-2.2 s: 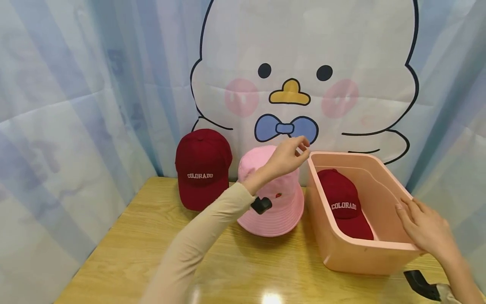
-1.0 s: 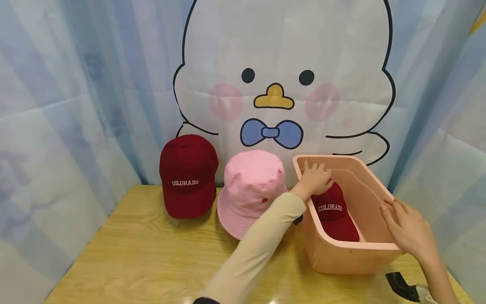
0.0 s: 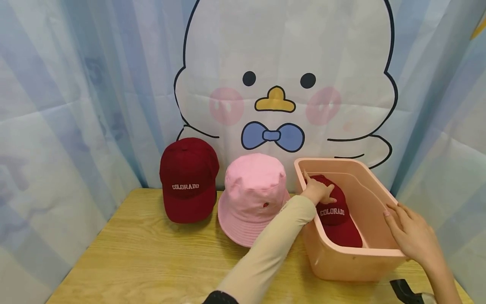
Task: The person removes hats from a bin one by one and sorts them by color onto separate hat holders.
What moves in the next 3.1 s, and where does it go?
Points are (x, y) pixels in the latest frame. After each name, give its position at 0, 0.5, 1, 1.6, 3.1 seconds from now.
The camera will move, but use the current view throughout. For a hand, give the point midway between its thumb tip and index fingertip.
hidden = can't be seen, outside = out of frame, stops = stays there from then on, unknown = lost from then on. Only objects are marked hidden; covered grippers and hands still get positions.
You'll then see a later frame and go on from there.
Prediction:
dark red Colorado baseball cap: (333, 206) (335, 208) (339, 213) (343, 223) hidden
left hand: (337, 192) (336, 194) (343, 182) (343, 192) unknown

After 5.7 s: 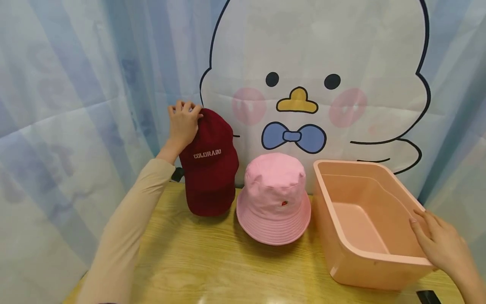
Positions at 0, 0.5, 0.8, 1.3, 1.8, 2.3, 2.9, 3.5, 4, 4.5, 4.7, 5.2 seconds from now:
dark red Colorado baseball cap: (207, 149) (208, 149) (211, 175) (209, 181) (208, 158) (207, 139) (209, 172) (209, 168) (210, 160) (208, 170) (209, 174) (209, 174)
left hand: (204, 111) (207, 113) (220, 144) (210, 155) (205, 120) (205, 105) (211, 144) (206, 135) (213, 125) (209, 140) (208, 146) (193, 159)

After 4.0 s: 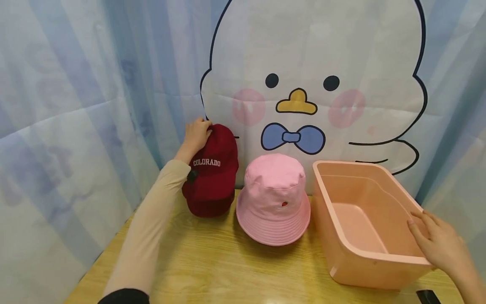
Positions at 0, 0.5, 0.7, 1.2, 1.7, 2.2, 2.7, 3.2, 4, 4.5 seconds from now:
dark red Colorado baseball cap: (210, 160) (208, 171) (209, 174) (208, 175) (208, 175) (208, 175) (208, 175) (208, 173) (207, 165) hidden
left hand: (213, 126) (209, 141) (208, 146) (194, 160) (182, 187) (186, 193) stops
right hand: (407, 215) (406, 214) (407, 213) (409, 211) (346, 211) (247, 208) (229, 207) (226, 203) (222, 191) unknown

